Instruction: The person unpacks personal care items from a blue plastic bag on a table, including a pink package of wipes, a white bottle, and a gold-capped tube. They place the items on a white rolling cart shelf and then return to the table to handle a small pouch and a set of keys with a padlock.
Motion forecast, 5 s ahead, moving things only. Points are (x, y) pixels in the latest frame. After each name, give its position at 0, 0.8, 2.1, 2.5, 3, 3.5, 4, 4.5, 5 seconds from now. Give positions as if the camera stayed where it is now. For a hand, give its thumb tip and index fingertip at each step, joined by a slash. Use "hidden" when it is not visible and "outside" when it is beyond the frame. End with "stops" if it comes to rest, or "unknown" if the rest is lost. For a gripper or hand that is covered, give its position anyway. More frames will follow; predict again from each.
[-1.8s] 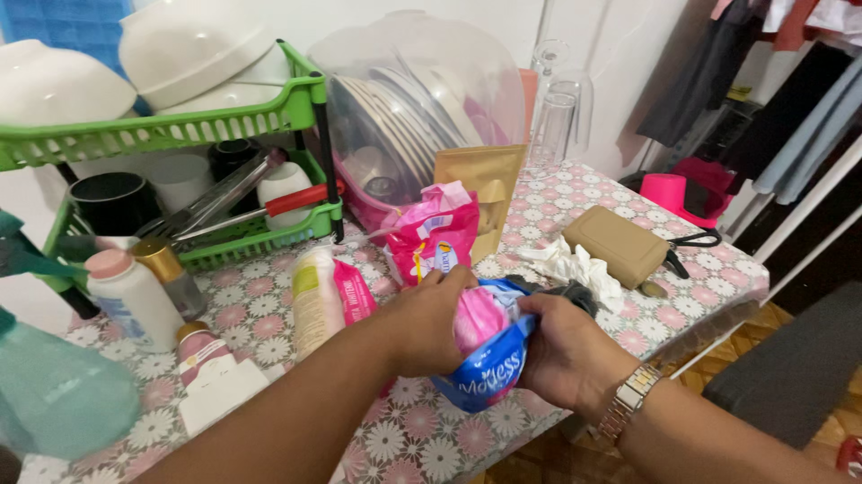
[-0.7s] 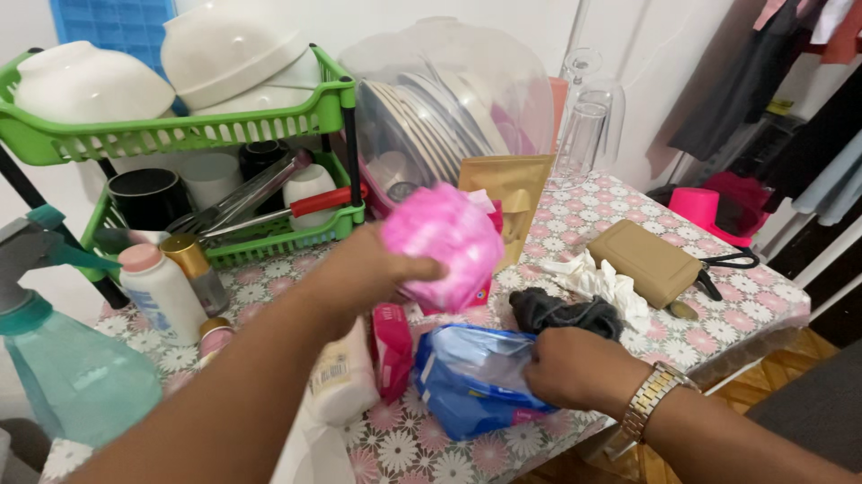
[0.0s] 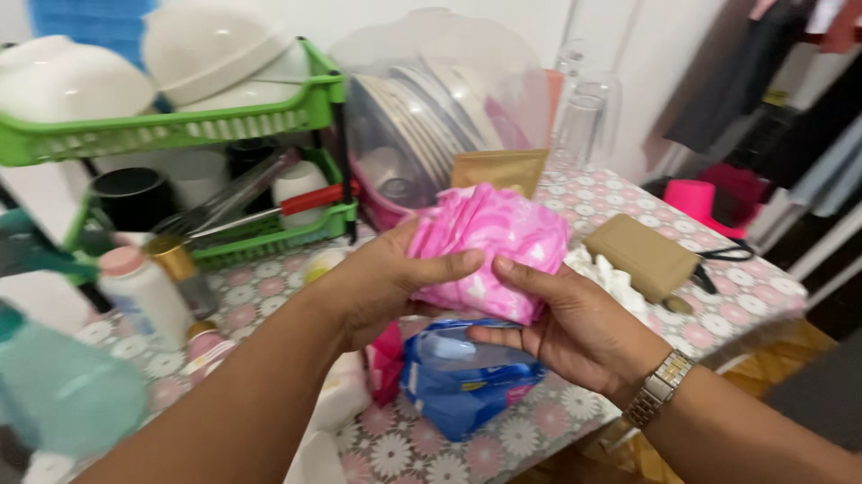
stack of pink wrapped pads: (488, 251) (368, 210) (346, 318) (294, 321) (246, 292) (181, 292) (224, 304) (320, 280) (289, 105)
hot pink Charmee package: (455, 251) (453, 245) (438, 268) (370, 323) (370, 301) (336, 247) (356, 275) (360, 310) (289, 353)
crumpled pink and white wrappers: hidden hidden hidden hidden (490, 264) (500, 260) (509, 291) stops
left hand: (471, 256)/(462, 223) (345, 188)/(363, 194) (385, 215)/(433, 234) (295, 257)/(348, 266) (276, 250)/(321, 258) (246, 266)/(282, 273) (290, 273)/(329, 285) (293, 241)/(323, 238) (267, 131)/(318, 121)
right hand: (508, 261)/(478, 257) (460, 213)/(461, 195) (429, 244)/(435, 243) (362, 277)/(398, 258) (411, 215)/(385, 213) (498, 173)/(507, 156) (429, 257)/(414, 228) (424, 255)/(407, 229) (378, 268)/(353, 260)

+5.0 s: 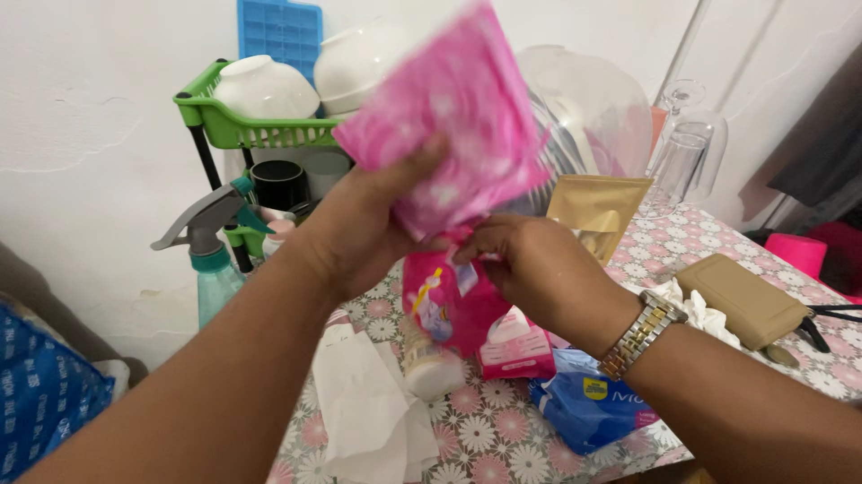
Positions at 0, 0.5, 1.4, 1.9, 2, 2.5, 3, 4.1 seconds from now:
stack of pink wrapped pads: (447, 124) (430, 163) (489, 207) (489, 195) hidden hidden hidden hidden
hot pink Charmee package: (455, 293) (463, 291) (489, 204) (501, 232) (514, 217) (512, 282) (364, 407) hidden
left hand: (434, 141)/(460, 138) (432, 163)/(439, 165) (460, 229)/(457, 202) (492, 240)/(519, 238) (497, 212)/(522, 202) (487, 262)/(504, 237) (301, 379)/(309, 327) unknown
right hand: (481, 268)/(461, 258) (478, 286)/(487, 233) (514, 214)/(474, 146) (579, 134)/(546, 101) (646, 125)/(610, 132) (582, 208)/(486, 251) (413, 327)/(309, 357) unknown

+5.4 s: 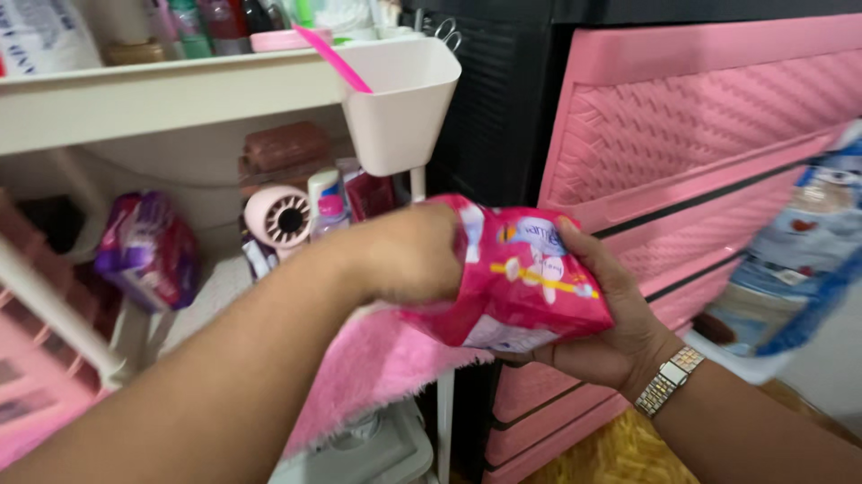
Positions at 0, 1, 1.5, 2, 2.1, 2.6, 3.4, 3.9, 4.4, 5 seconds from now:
hot pink Charmee package: (509, 278) (494, 266) (475, 244) (424, 273) (422, 278) (385, 260) (337, 366) (355, 355) (227, 282) (292, 254)
left hand: (472, 271)/(461, 251) (459, 254)/(471, 261) (436, 178)/(442, 220) (420, 188)/(447, 207) (424, 184)/(447, 207) (346, 200)/(307, 184) (287, 293)/(295, 278) (340, 425)/(310, 315) (241, 314)/(213, 280) (298, 283)/(291, 232)
right hand: (568, 225)/(500, 242) (598, 217)/(494, 229) (551, 212)/(480, 225) (504, 231)/(433, 258) (480, 245)/(432, 259) (413, 254)/(396, 234) (328, 312)/(338, 328) (366, 300)/(348, 323) (302, 281)/(300, 285) (427, 325)/(412, 332)

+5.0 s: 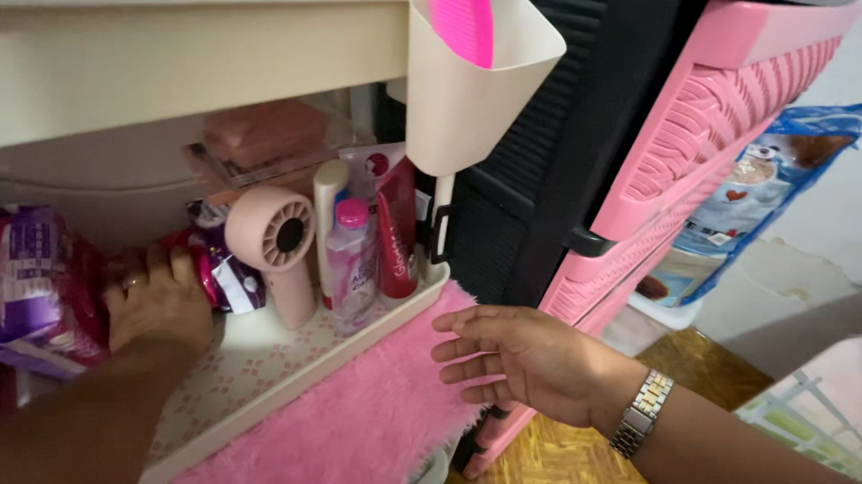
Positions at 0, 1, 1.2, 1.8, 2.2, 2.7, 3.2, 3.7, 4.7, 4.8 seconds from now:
hot pink Charmee package: (189, 269) (156, 285) hidden hidden hidden hidden hidden hidden hidden hidden
left hand: (213, 306)/(177, 240) (123, 293)/(56, 274) (196, 238)/(178, 243) (668, 216)/(666, 218) outside outside outside outside outside outside
right hand: (469, 318)/(437, 329) (505, 335)/(473, 340) (572, 307)/(534, 319) outside/(808, 262) outside outside outside outside outside outside

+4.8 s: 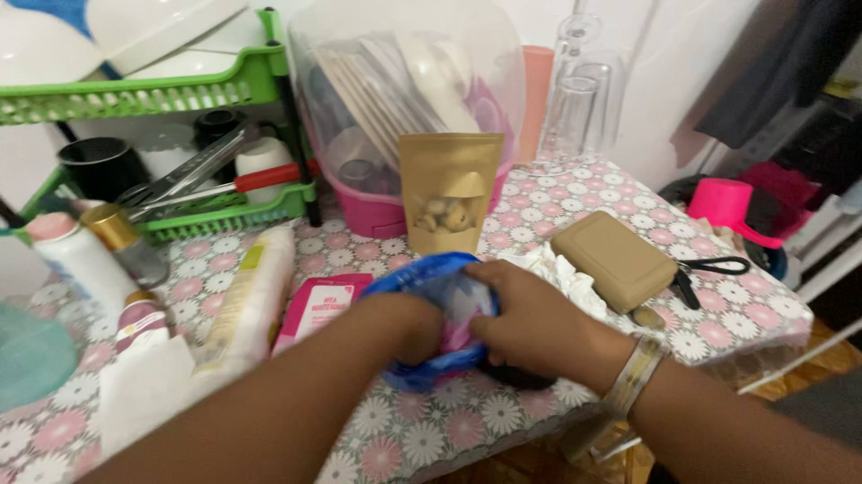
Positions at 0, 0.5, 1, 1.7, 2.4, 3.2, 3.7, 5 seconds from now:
blue Modess plastic bag: (428, 317) (466, 346) (430, 352) (401, 321) (408, 338) (429, 361) (428, 353) (317, 376)
crumpled pink and white wrappers: (458, 331) (435, 364) (435, 364) hidden hidden hidden hidden hidden
crumpled white tissue: (563, 278) (563, 278) (523, 212) (444, 309) (447, 326) (454, 369) (419, 333) (419, 333)
black cloth: (519, 374) (519, 374) (519, 374) (519, 374) (630, 185) (586, 223) stops
left hand: (418, 358)/(422, 354) (552, 261)/(518, 255) (510, 234)/(503, 206) (421, 343)/(424, 332) (426, 364)/(423, 347) (456, 376)/(450, 372) (436, 295)/(421, 290) (206, 385)/(124, 375)
right hand: (472, 323)/(466, 270) (521, 371)/(489, 332) (482, 364)/(469, 329) (491, 287)/(458, 251) (621, 172)/(627, 173) (477, 350)/(457, 332) (487, 362)/(479, 347) (403, 297)/(400, 270)

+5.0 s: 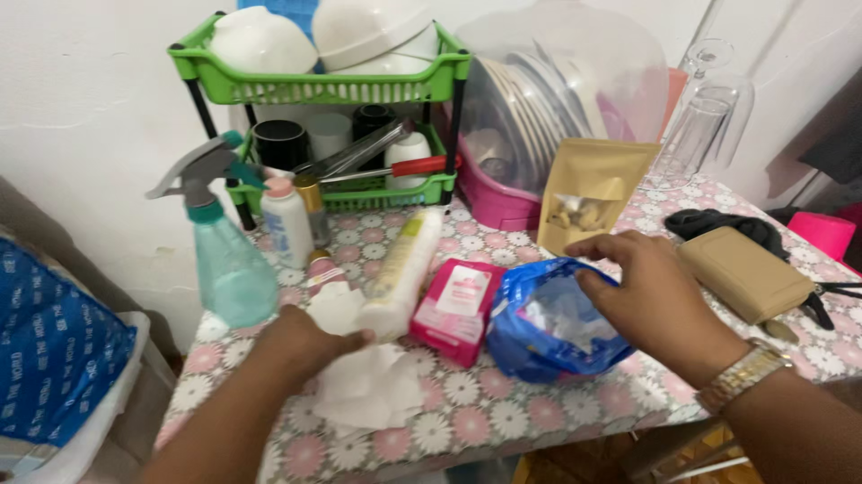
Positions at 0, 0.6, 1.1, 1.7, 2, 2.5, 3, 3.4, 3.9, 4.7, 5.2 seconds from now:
blue Modess plastic bag: (559, 323) (587, 331) (587, 331) (587, 331) (587, 331) (587, 331) (587, 331) (587, 331) hidden hidden hidden
long white pack of cotton pads: (403, 273) (403, 273) (422, 269) (549, 231) (666, 242) (699, 268) (653, 336) outside hidden hidden hidden
pink pack of wipes: (458, 309) (458, 309) (458, 309) (458, 309) (470, 314) (483, 264) (418, 321) outside hidden hidden hidden
left hand: (369, 341)/(294, 325) (365, 280)/(331, 263) (403, 241)/(377, 237) (519, 234)/(511, 234) (469, 317)/(429, 306) (456, 247)/(445, 248) (402, 285)/(391, 264) outside unknown
right hand: (582, 275)/(576, 252) (476, 363)/(471, 370) (519, 385)/(504, 382) (567, 211)/(534, 230) (640, 178)/(589, 210) (642, 174)/(567, 210) (540, 175)/(455, 221) (237, 307)/(190, 347) unknown

